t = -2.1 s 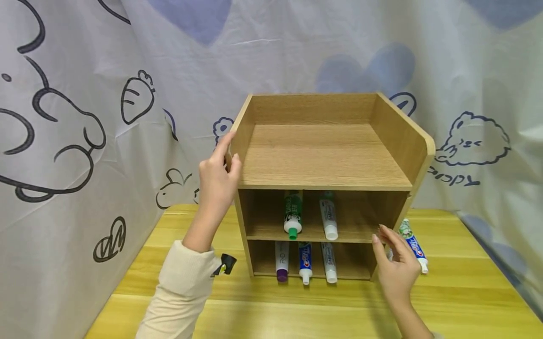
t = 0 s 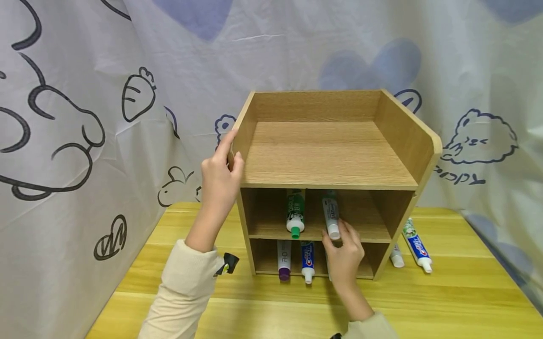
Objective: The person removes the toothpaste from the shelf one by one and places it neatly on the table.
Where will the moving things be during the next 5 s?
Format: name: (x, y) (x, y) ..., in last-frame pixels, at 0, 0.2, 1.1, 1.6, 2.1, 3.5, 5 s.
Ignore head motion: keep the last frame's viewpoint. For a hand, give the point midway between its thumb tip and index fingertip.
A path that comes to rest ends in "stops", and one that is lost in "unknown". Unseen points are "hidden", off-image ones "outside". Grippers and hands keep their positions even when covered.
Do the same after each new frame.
white toothpaste tube with green end: (331, 213) (332, 213) (339, 213) (343, 213) (343, 213) (368, 225) (451, 245)
right hand: (327, 223) (329, 222) (344, 220) (352, 223) (360, 222) (394, 228) (481, 250)

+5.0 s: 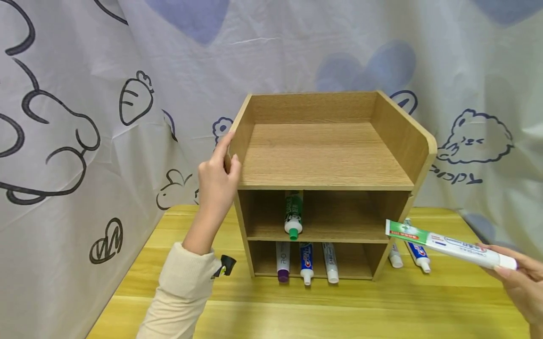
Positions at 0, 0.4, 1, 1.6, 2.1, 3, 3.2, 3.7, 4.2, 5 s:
white toothpaste tube with green end: (448, 245) (475, 251) (479, 237) (468, 230) (466, 228) (455, 233) (454, 235) (451, 241) (449, 244) (439, 244)
right hand: (478, 250) (503, 259) (501, 253) (484, 244) (479, 239) (461, 237) (459, 239) (456, 243) (451, 244) (443, 255)

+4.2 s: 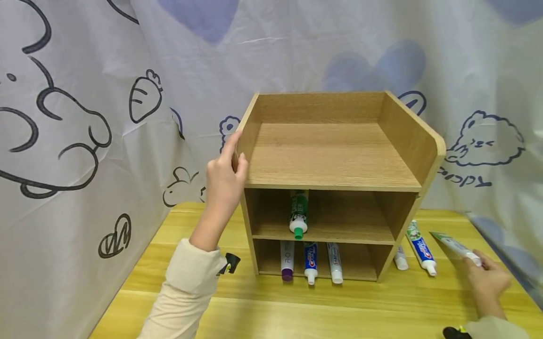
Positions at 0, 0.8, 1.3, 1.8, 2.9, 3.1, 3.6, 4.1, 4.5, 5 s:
left hand: (242, 144) (242, 144) (242, 144) (242, 144) (232, 153) (235, 167) (250, 208) (284, 228) (296, 223) (300, 219)
right hand: (458, 247) (449, 258) (448, 259) (447, 260) (460, 213) (458, 201) (458, 174) (460, 142) (441, 129) (425, 131)

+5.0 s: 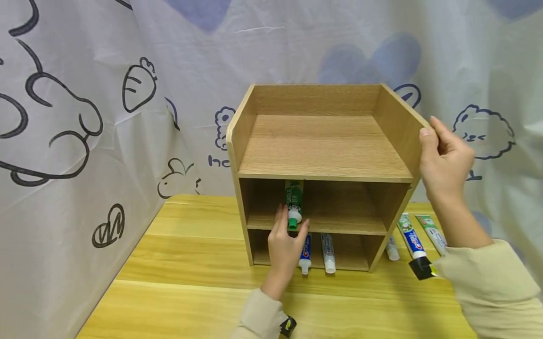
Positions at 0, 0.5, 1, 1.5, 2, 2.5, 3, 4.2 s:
green and yellow toothpaste tube: (294, 201) (294, 200) (294, 200) (293, 203) (291, 209) (286, 215) (284, 217) (266, 223)
left hand: (294, 211) (294, 210) (293, 210) (293, 215) (287, 221) (275, 227) (265, 228) (243, 234)

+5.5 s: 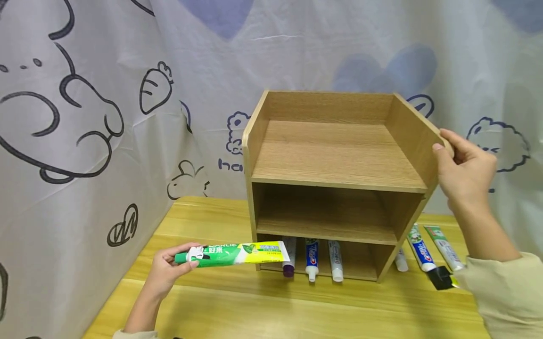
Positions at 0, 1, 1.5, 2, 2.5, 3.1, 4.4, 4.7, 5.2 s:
green and yellow toothpaste tube: (232, 254) (202, 262) (201, 246) (210, 236) (225, 230) (232, 226) (246, 231) stops
left hand: (203, 250) (174, 259) (181, 246) (196, 236) (216, 229) (227, 224) (248, 240) (248, 240) (248, 252)

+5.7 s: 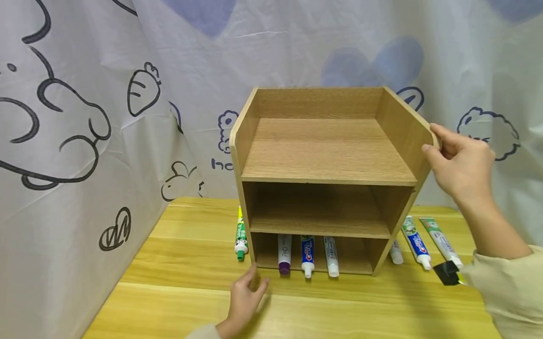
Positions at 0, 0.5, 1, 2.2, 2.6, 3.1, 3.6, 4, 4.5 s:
white toothpaste tube with purple cap: (284, 253) (284, 253) (284, 253) (284, 248) (282, 250) (280, 250) (275, 254) (269, 253) (259, 256)
left hand: (261, 266) (281, 262) (286, 259) (282, 254) (277, 256) (270, 256) (261, 259) (252, 256) (238, 256)

